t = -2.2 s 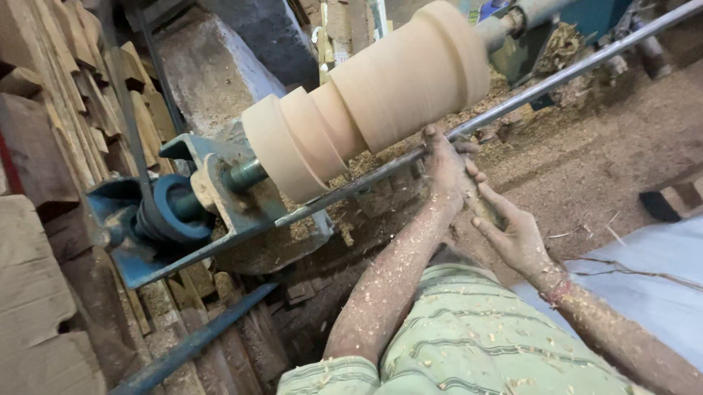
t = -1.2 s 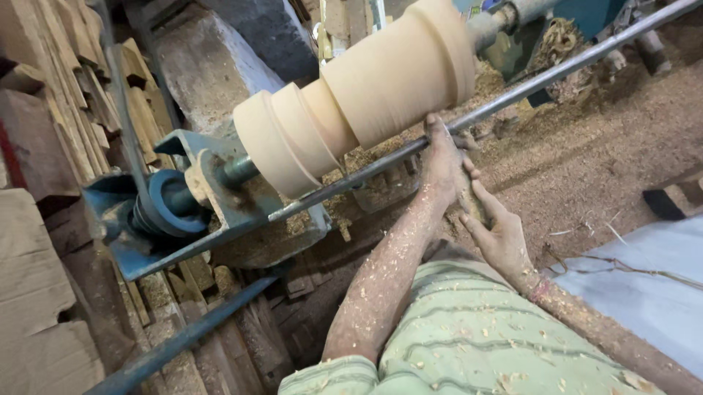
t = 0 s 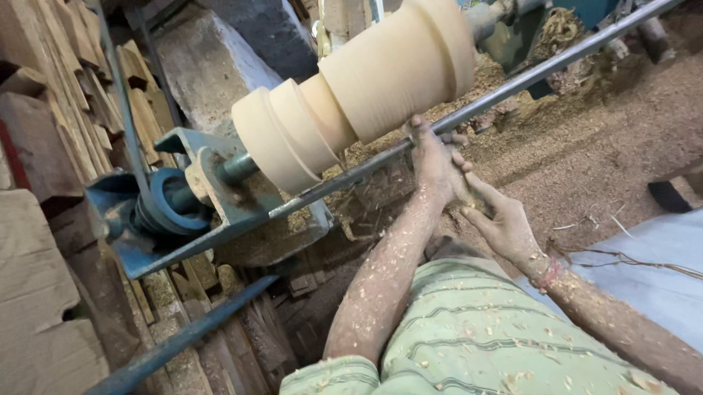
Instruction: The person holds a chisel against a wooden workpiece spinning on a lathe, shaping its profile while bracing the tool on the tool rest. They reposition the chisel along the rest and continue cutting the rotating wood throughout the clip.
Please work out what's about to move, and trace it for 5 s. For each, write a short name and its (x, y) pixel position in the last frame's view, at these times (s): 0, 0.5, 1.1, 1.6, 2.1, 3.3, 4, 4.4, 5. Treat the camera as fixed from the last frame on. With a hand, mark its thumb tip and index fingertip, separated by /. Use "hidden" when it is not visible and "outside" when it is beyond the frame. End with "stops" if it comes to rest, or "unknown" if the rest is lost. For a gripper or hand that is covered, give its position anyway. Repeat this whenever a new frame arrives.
flat metal chisel: (455, 177) (465, 178) (458, 180) (439, 186) (431, 188) (442, 184) (454, 181) (461, 181) (463, 179)
left hand: (409, 121)/(443, 131) (429, 111)/(470, 144) (421, 117)/(457, 130) (394, 129)/(435, 144) (380, 138)/(420, 146) (394, 129)/(435, 146) (410, 120)/(451, 140) (427, 114)/(465, 141) (432, 109)/(469, 140)
right hand: (465, 214)/(473, 177) (468, 213)/(479, 178) (459, 216)/(473, 180) (448, 222)/(453, 186) (445, 223)/(447, 184) (450, 219)/(456, 184) (459, 216)/(469, 180) (462, 216)/(475, 182) (459, 216)/(476, 181)

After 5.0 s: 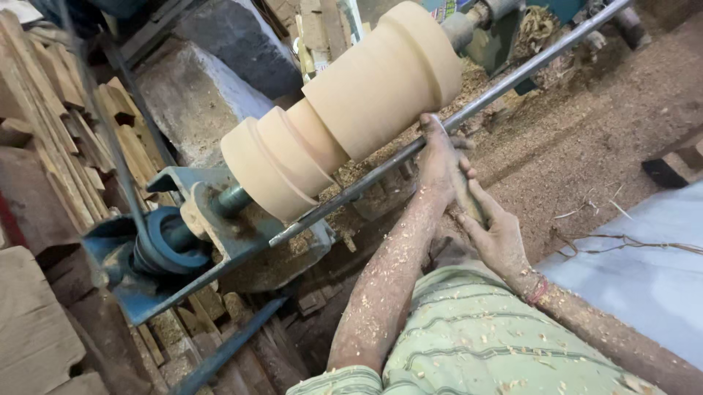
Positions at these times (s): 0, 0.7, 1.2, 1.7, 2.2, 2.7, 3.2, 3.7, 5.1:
flat metal chisel: (460, 181) (435, 196) (426, 199) (425, 193) (500, 215) (435, 176) (427, 176) (418, 174) (453, 173)
left hand: (421, 116)/(462, 142) (387, 143)/(427, 152) (374, 150)/(418, 158) (376, 163)/(418, 166) (408, 270)/(399, 278) (416, 151)/(430, 153) (401, 153)/(414, 152) (384, 155)/(402, 155) (417, 127)/(453, 139)
right hand: (460, 219)/(473, 182) (449, 234)/(453, 195) (443, 234)/(441, 194) (456, 230)/(451, 190) (525, 249)/(523, 209) (458, 220)/(455, 174) (452, 214)/(446, 171) (451, 206)/(434, 165) (462, 214)/(470, 175)

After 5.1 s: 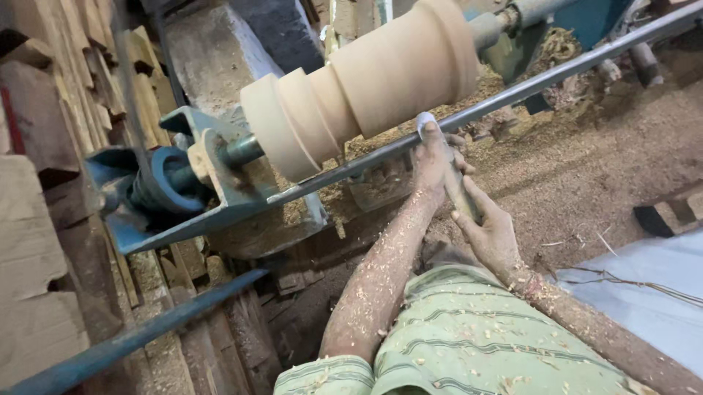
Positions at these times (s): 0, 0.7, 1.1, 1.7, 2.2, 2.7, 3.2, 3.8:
flat metal chisel: (454, 176) (459, 175) (459, 173) (459, 173) (456, 176) (458, 175) (457, 177) (432, 182)
left hand: (427, 124)/(460, 143) (438, 114)/(470, 143) (420, 118)/(457, 136) (428, 117)/(465, 142) (433, 116)/(466, 148) (436, 113)/(468, 142) (423, 115)/(459, 143) (390, 131)/(431, 143)
right hand: (455, 215)/(469, 180) (458, 215)/(474, 179) (473, 213)/(480, 173) (466, 215)/(477, 178) (456, 219)/(472, 184) (453, 216)/(473, 182) (461, 218)/(474, 182) (448, 220)/(451, 180)

